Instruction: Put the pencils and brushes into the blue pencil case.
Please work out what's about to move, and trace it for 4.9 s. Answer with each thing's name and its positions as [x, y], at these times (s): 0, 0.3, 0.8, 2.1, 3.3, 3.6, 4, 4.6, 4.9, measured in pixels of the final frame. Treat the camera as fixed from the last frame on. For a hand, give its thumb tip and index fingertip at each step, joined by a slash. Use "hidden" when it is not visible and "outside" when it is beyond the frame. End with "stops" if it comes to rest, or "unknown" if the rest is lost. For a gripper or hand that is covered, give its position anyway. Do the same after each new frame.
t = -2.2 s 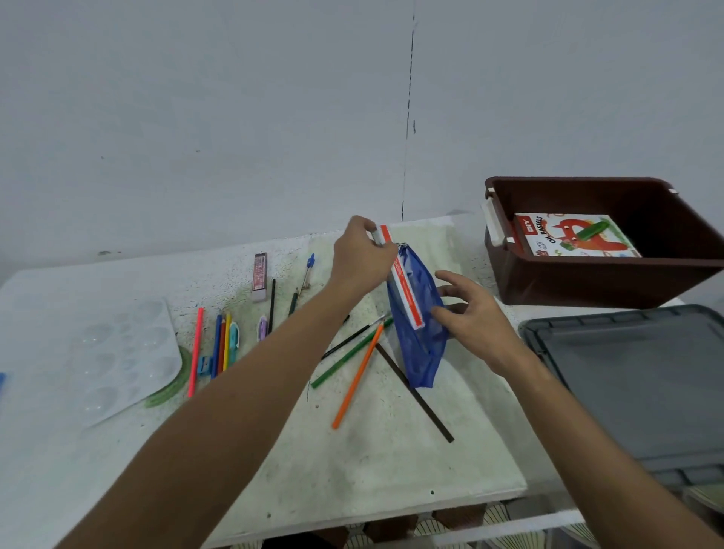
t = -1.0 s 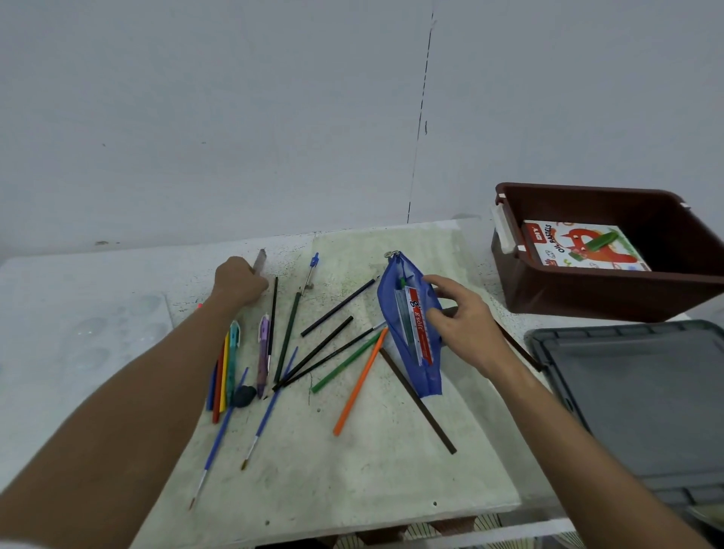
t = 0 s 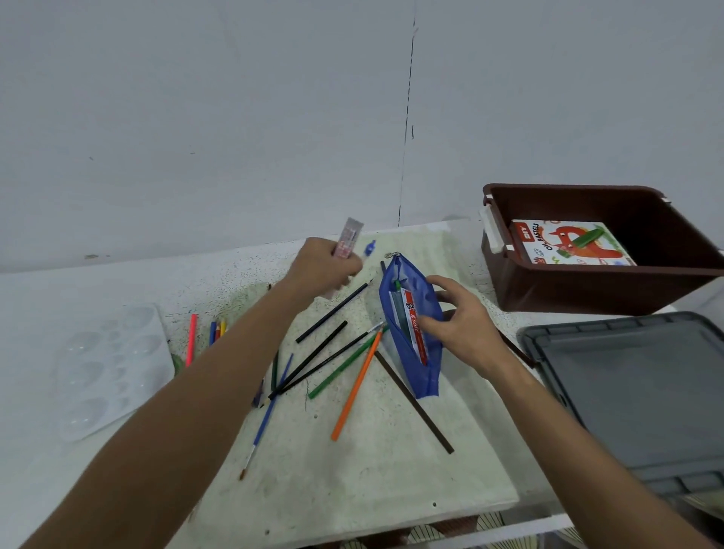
blue pencil case: [412, 325] [413, 326] [411, 330] [334, 335] [346, 333] [342, 334] [336, 334] [331, 335] [330, 334]
pink pencil lead case: [347, 240] [376, 290] hidden hidden hidden hidden hidden hidden hidden
teal pen: [228, 358] [228, 358] [228, 358] hidden [323, 322] [334, 309] [343, 320] stops
purple pen: [258, 394] [258, 394] [258, 394] [257, 353] hidden hidden hidden hidden hidden
left hand: [357, 263]/[354, 265] [390, 306]/[387, 304] [397, 312]/[392, 315] [253, 358]/[238, 364] [335, 309]/[324, 309] [329, 301]/[317, 303] [251, 393]/[251, 371] [183, 368]/[189, 369] [203, 379]/[201, 355]
right hand: [415, 316]/[422, 276] [415, 317]/[428, 275] [419, 319]/[427, 278] [354, 336]/[349, 298] [362, 336]/[361, 290] [352, 337]/[357, 287] [347, 339]/[348, 289] [335, 345]/[340, 292] [335, 345]/[341, 291]

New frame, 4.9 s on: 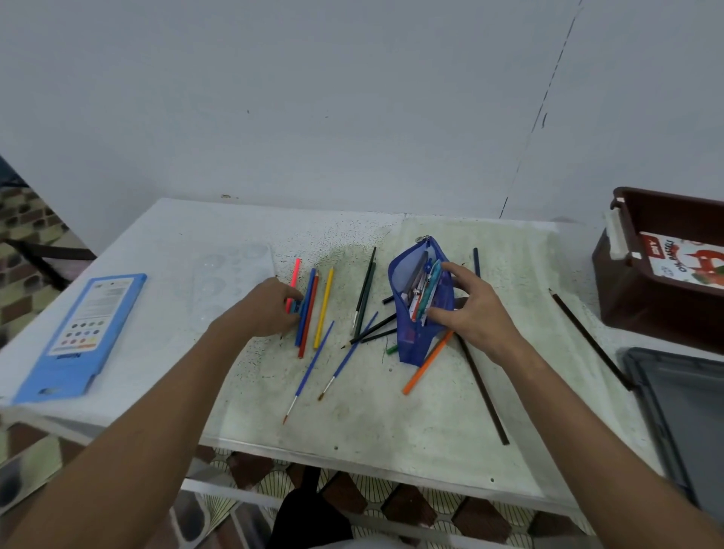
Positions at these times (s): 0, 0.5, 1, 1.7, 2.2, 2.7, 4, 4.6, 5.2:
blue pencil case: [420, 300] [425, 301] [439, 309] [423, 305] [425, 307] [423, 308] [433, 311] [400, 306] [359, 338]
blue pencil sharpener: [294, 306] [387, 267] [441, 288] [441, 288] [441, 288] [441, 288] hidden hidden hidden
green protractor: [285, 299] [285, 299] [285, 299] [279, 308] [271, 319] [276, 320] [417, 297] stops
left hand: [301, 311]/[301, 292] [399, 279]/[394, 270] [431, 292]/[440, 259] [253, 332]/[251, 332] [271, 327]/[262, 334] [289, 327]/[263, 329] [412, 274]/[402, 269] [387, 284]/[395, 277] [353, 302]/[346, 310]
right hand: [424, 311]/[438, 263] [428, 312]/[442, 264] [443, 317]/[460, 268] [430, 314]/[443, 266] [430, 316]/[445, 267] [429, 316]/[444, 267] [442, 317]/[459, 273] [417, 309]/[415, 281] [390, 303]/[379, 306]

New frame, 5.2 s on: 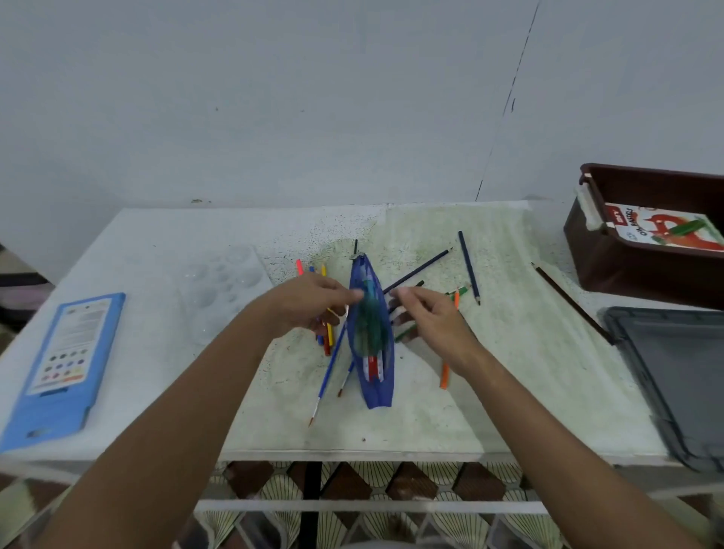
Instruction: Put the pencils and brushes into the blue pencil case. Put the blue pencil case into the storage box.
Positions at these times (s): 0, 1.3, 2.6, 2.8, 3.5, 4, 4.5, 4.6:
blue pencil case: [370, 331] [362, 328] [326, 318] [326, 313] [638, 162] outside [675, 180] [654, 186]
oil pastels box: [664, 228] [664, 228] [664, 228] [664, 228] [664, 228] [664, 228] [671, 241] [665, 238]
left hand: [361, 296]/[351, 305] [358, 288]/[362, 286] [252, 327]/[255, 310] [279, 333]/[276, 313] [601, 165]/[590, 156] outside/[671, 159] [641, 172]/[622, 160] [623, 178]/[606, 167]
right hand: [397, 292]/[385, 297] [380, 265]/[376, 263] [391, 279]/[390, 277] [387, 270]/[386, 271] [690, 154]/[691, 133] outside outside/[708, 222] [716, 265]/[689, 231]

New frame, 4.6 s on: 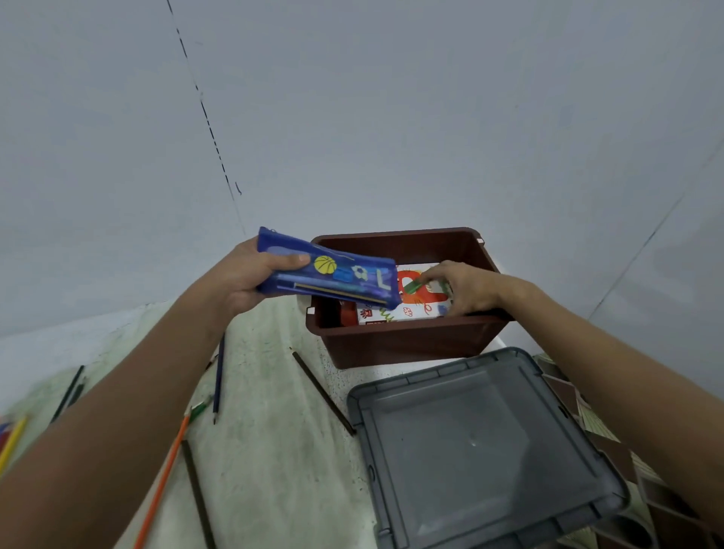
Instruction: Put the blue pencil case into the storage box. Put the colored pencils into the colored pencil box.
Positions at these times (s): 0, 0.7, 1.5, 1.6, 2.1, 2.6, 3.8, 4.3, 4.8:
blue pencil case: [328, 269] [327, 282] [412, 297] [413, 308] [411, 310] hidden hidden hidden hidden
oil pastels box: [407, 293] [408, 290] [401, 246] [402, 245] [405, 249] [399, 291] hidden hidden hidden
left hand: [311, 261]/[305, 248] [309, 270]/[301, 261] [403, 296]/[388, 286] [397, 313]/[375, 283] [377, 286]/[364, 278] [366, 314]/[359, 287] outside outside outside
right hand: [437, 319]/[415, 287] [434, 313]/[422, 284] [430, 250]/[429, 243] [431, 248]/[430, 241] [433, 252]/[430, 244] [437, 311]/[435, 287] outside outside outside

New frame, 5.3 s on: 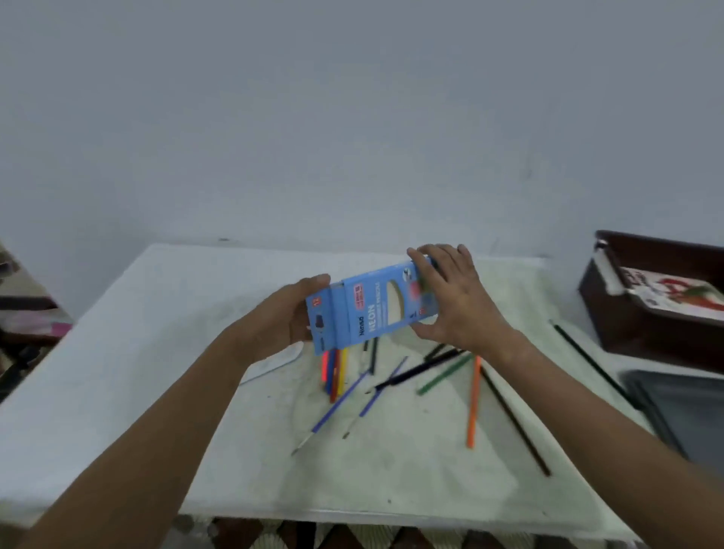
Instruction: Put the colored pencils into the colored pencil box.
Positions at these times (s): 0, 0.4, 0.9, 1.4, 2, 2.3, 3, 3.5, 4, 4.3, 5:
light blue colored pencil box: [373, 304] [472, 314] [563, 369] outside [631, 390] [592, 371] stops
orange pencil: [473, 402] [473, 402] [473, 402] [473, 402] [473, 402] [482, 395] [474, 397] [479, 407] [467, 411] [451, 403] [442, 400]
brown pencil: [514, 420] [514, 420] [514, 420] [514, 420] [514, 420] [514, 420] [514, 420] [510, 431] [488, 417] [469, 409] [457, 403]
dark reddish-brown pencil: [595, 364] [595, 364] [595, 364] [595, 365] [476, 354] [457, 353] [462, 348] stops
navy blue pencil: [490, 307] [490, 307] [490, 307] [490, 307] [449, 299] [426, 299] [434, 314] [434, 314] [434, 314] [435, 316] [457, 290]
green pencil: [445, 375] [445, 375] [445, 375] [443, 380] [442, 388] [445, 389] [460, 393] stops
black pencil: hidden hidden hidden hidden [427, 388] [416, 393] [400, 412] stops
dark purple pencil: [458, 333] [458, 333] [458, 333] [458, 333] [444, 302] [420, 299] [410, 309] stops
left hand: [334, 282]/[345, 290] [430, 346]/[423, 273] [486, 384]/[467, 323] [571, 353]/[600, 350] [457, 332]/[471, 342] [425, 330]/[449, 338] [439, 365]/[444, 354] [453, 383]/[459, 375] [442, 390]/[446, 390] [428, 375]/[433, 377] [420, 372]/[426, 367]
right hand: [411, 325]/[412, 255] [493, 355]/[491, 283] [588, 424]/[578, 348] outside [631, 447]/[629, 369] [588, 420]/[592, 353] [490, 399]/[498, 396] [480, 403]/[476, 401] [459, 333]/[460, 338] [457, 331]/[437, 324] [448, 294]/[440, 286]

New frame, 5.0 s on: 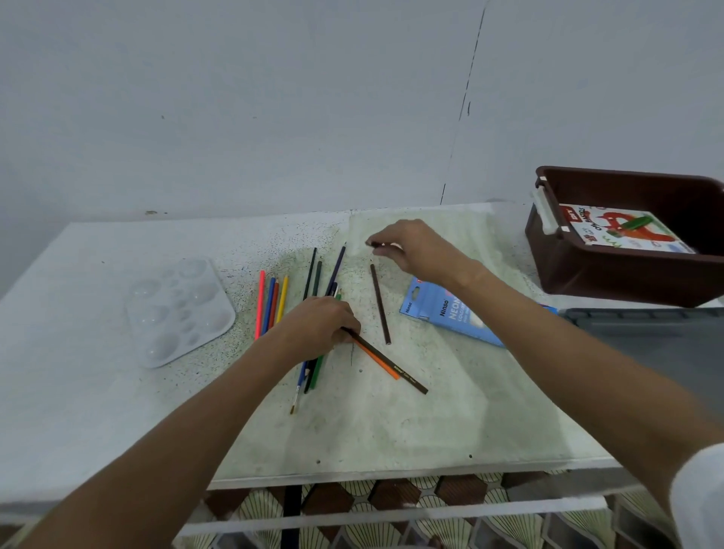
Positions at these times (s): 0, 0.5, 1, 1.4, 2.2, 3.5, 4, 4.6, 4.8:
light blue colored pencil box: [458, 314] [458, 314] [458, 314] [458, 314] [467, 314] [434, 322] stops
orange pencil: [374, 358] [373, 356] [383, 333] [378, 279] [367, 304] [336, 262] [352, 270] [382, 312] [394, 316]
brown pencil: [385, 360] [386, 359] [379, 334] [392, 278] [377, 298] [363, 263] [367, 283] [381, 305] hidden
dark reddish-brown pencil: [380, 303] [379, 311] [381, 287] [465, 257] [443, 284] [419, 284] [429, 288] [429, 291] [425, 293]
navy blue pencil: [382, 245] [391, 314] [393, 304] [477, 258] [454, 288] [429, 287] [438, 290] [437, 293] [434, 295]
left hand: [353, 333]/[362, 327] [353, 330]/[363, 324] [343, 314]/[351, 314] [352, 269]/[346, 281] [338, 296]/[351, 300] [355, 303]/[341, 305] [335, 279]/[322, 308] [361, 304]/[369, 282] [379, 318]/[378, 308]
right hand: [375, 249]/[369, 241] [366, 293]/[384, 288] [371, 275]/[378, 274] [476, 263]/[470, 271] [441, 341]/[441, 289] [415, 343]/[418, 287] [428, 346]/[428, 287] [426, 347]/[425, 295] [425, 348]/[422, 295]

